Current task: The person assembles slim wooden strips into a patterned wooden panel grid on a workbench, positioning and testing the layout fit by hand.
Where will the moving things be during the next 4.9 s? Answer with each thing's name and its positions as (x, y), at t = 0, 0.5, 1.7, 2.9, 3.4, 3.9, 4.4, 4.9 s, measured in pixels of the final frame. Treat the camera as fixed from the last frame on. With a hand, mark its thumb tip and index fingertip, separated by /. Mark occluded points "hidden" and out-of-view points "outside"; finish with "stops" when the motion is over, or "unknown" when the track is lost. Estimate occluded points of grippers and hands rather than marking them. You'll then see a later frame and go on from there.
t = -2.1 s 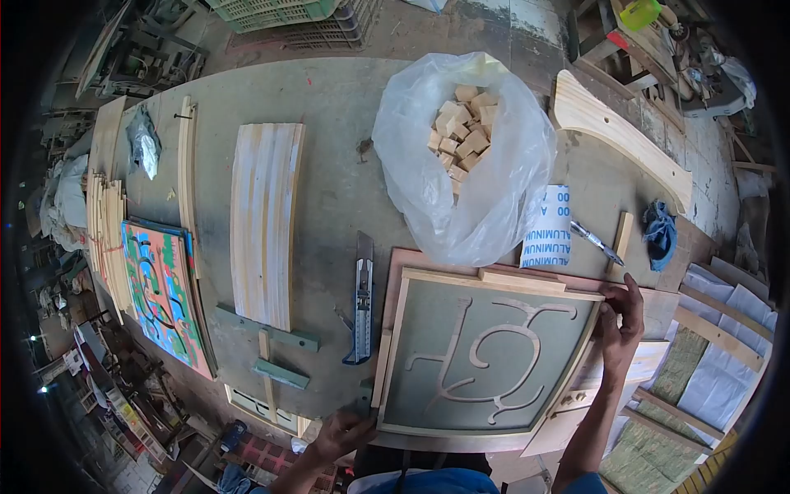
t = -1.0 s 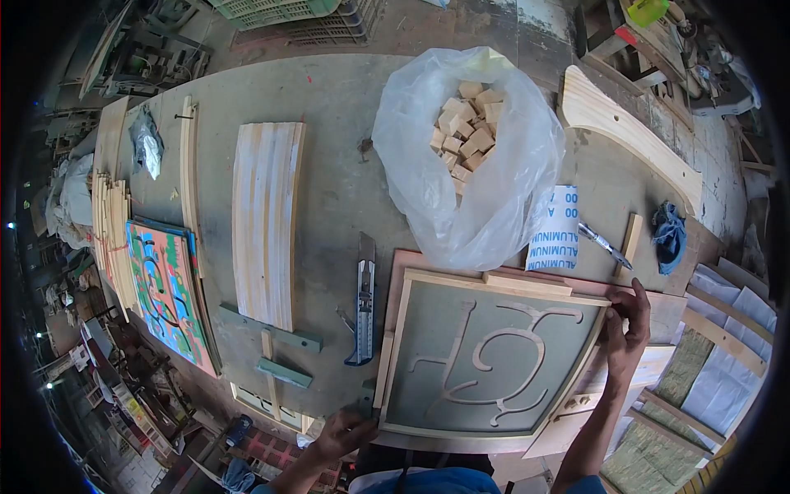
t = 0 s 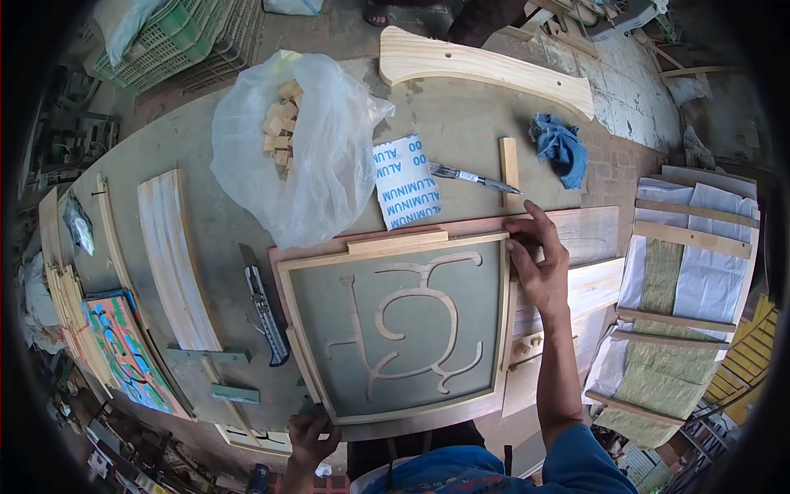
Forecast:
slim wooden frame strip: (395, 251) (398, 251) (412, 245) (407, 245) (395, 254) (385, 249) stops
left hand: (333, 427)/(327, 421) (325, 427)/(313, 420) (482, 244)/(475, 199) (479, 247)/(466, 197) (413, 311)/(407, 290) (277, 281)/(264, 264) (277, 275)/(272, 253) (283, 275)/(278, 245)

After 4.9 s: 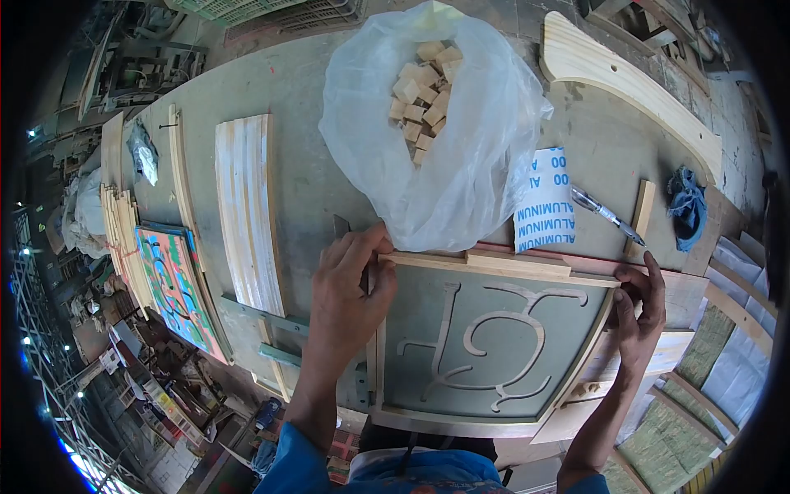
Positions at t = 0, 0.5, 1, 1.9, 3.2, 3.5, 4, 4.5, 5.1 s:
slim wooden frame strip: (504, 270) (509, 272) (516, 272) (503, 270) (498, 269) (503, 271) (497, 271) (494, 277) (487, 284)
left hand: (383, 269)/(386, 235) (386, 263)/(379, 228) (383, 265)/(378, 232) (379, 272)/(370, 229) (368, 298)/(364, 280) (372, 297)/(366, 281) (370, 298)/(362, 284) stops
right hand: (621, 291)/(646, 251) (622, 296)/(645, 253) (620, 294)/(642, 256) (627, 295)/(651, 246) (411, 270)/(392, 239) (418, 269)/(392, 240) (425, 264)/(404, 250) (425, 265)/(402, 252) (422, 265)/(393, 261)

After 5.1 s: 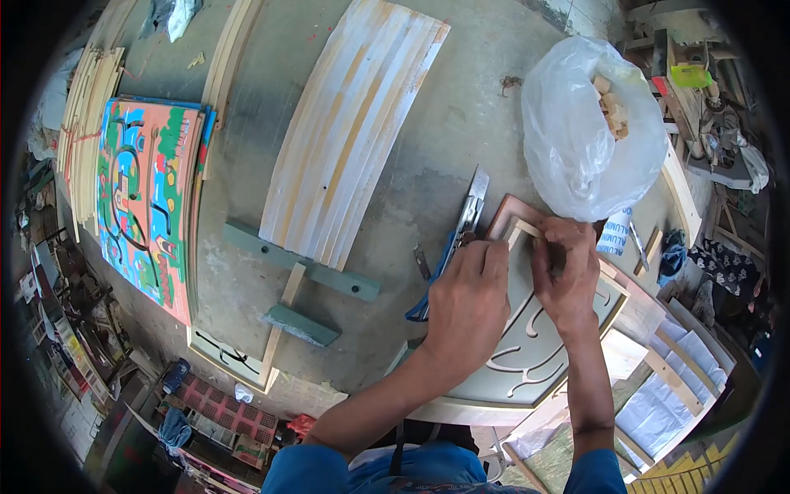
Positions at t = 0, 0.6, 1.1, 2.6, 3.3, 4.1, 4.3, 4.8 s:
slim wooden frame strip: (597, 268) (586, 238) stops
left hand: (501, 265)/(504, 250) (377, 390)/(372, 382) (399, 408)/(373, 400) (412, 431)/(404, 425) (419, 425)/(413, 413) (418, 423)/(413, 413) (416, 424)/(413, 414) (402, 427)/(404, 421)
right hand: (547, 242)/(555, 231) (559, 333)/(563, 312) (431, 410)/(431, 403) (429, 415)/(420, 394) (429, 415)/(420, 387) (429, 419)/(416, 391) (431, 419)/(416, 391) (444, 433)/(441, 430)

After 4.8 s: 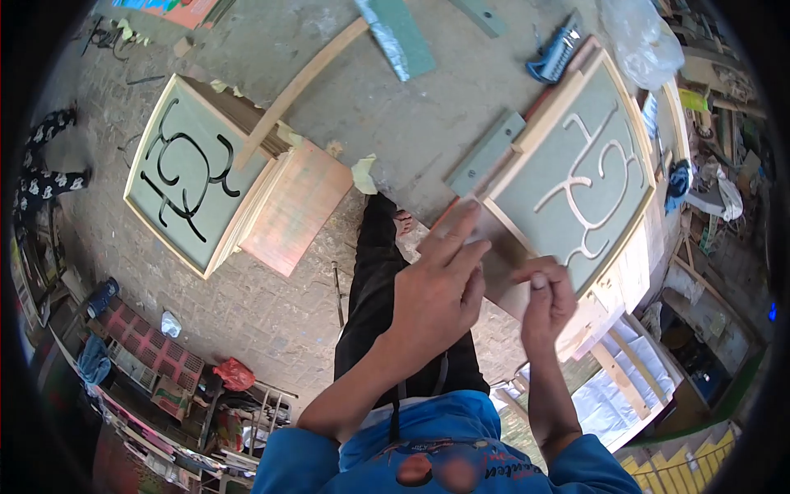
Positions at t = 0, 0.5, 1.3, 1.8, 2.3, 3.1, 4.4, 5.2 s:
slim wooden frame strip: (637, 114) (637, 114) (637, 114) (637, 114) (637, 114) (637, 114) (637, 125) (635, 132)
left hand: (471, 266)/(484, 247) (448, 301)/(441, 296) (575, 320)/(594, 307) (573, 310)/(590, 302) (572, 308)/(588, 298) (632, 239)/(632, 234) (656, 174)/(669, 168) (652, 177)/(669, 173)
right hand: (533, 276)/(527, 273) (519, 354)/(504, 356) (405, 357)/(397, 350) (419, 352)/(412, 343) (423, 356)/(413, 349) (487, 356)/(468, 357) (441, 357)/(430, 352) (459, 376)/(451, 372)

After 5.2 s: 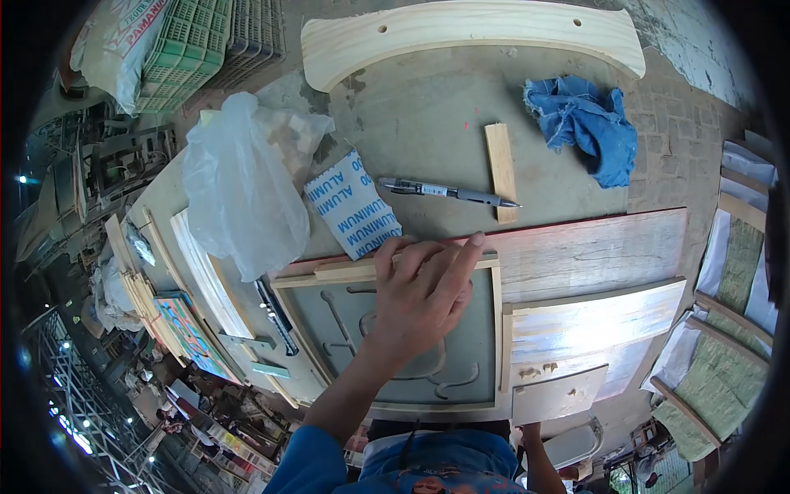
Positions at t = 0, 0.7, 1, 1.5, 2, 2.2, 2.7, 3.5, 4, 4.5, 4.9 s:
slim wooden frame strip: (368, 274) (370, 275) (369, 276) (367, 273) (371, 261) (390, 249) (404, 246) (390, 246) (391, 247) (393, 247) (386, 254)
left hand: (455, 273)/(472, 239) (455, 271)/(461, 227) (453, 274)/(456, 227) (457, 278)/(476, 216) (462, 277)/(464, 213) (469, 275)/(473, 209) (475, 278)/(478, 207) (466, 273)/(472, 200) (469, 274)/(474, 203) stops
right hand: (532, 415)/(529, 411) (532, 415)/(530, 410) (530, 401)/(527, 397) (529, 402)/(526, 397) (519, 410)/(508, 412) (500, 430)/(495, 437) (492, 435)/(501, 414) (484, 434)/(497, 412) (485, 434)/(497, 414) (485, 436)/(498, 414) (483, 435)/(495, 409)

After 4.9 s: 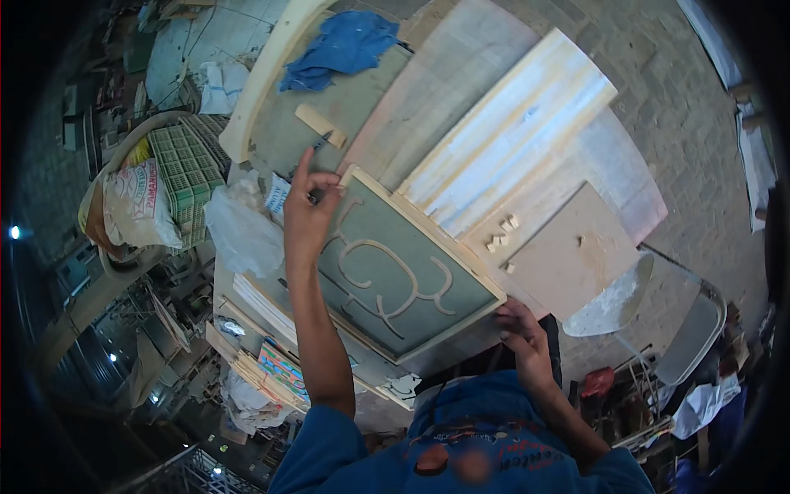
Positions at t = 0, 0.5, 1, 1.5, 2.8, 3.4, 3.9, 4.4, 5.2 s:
slim wooden frame strip: (321, 216) (317, 219) (318, 219) (320, 225) (313, 235) stops
left hand: (336, 190)/(308, 149) (338, 189)/(312, 150) (342, 191)/(314, 150) (335, 187)/(304, 156) (317, 302)/(319, 298) (331, 328)/(324, 318) (345, 362)/(343, 360) (360, 380)/(354, 376) (309, 311)/(288, 305)
right hand: (504, 338)/(504, 304) (503, 337)/(501, 304) (499, 319)/(486, 296) (365, 184)/(357, 131) (360, 126)/(315, 108) (357, 55)/(341, 44) (279, 107)/(290, 88) (282, 279)/(283, 274) (299, 297)/(293, 288)

